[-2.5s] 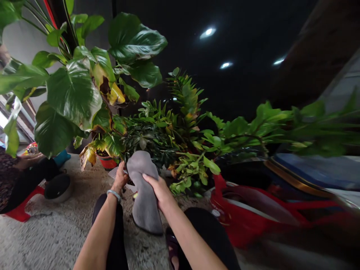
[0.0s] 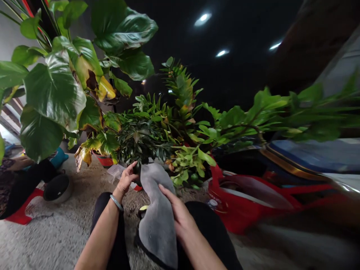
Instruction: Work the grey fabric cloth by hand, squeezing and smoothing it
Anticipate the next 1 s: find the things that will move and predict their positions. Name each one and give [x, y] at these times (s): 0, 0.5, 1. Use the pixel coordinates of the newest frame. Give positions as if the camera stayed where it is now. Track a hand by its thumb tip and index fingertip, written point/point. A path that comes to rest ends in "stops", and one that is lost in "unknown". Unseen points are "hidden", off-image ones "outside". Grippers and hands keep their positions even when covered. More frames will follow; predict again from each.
grey fabric cloth: [159, 214] [157, 198] [153, 174]
right hand: [156, 183]/[153, 188] [156, 179]/[154, 180] [153, 158]/[153, 160]

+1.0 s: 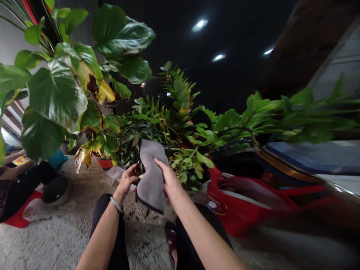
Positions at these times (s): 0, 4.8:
grey fabric cloth: [152, 175] [121, 157]
right hand: [153, 159]/[152, 161] [122, 155]/[123, 154]

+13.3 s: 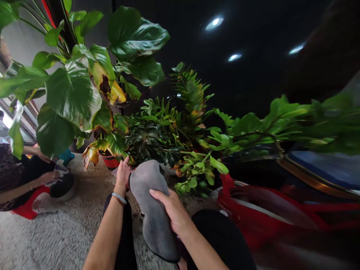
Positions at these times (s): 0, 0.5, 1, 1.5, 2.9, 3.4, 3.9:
grey fabric cloth: [154, 209] [165, 212] [157, 196] [142, 192] [138, 168] [139, 169] [155, 178]
right hand: [150, 186]/[150, 185] [166, 184]/[164, 186] [158, 175]/[155, 179] [138, 176]/[137, 176] [139, 159]/[138, 158] [138, 163]/[137, 161] [153, 174]/[152, 171]

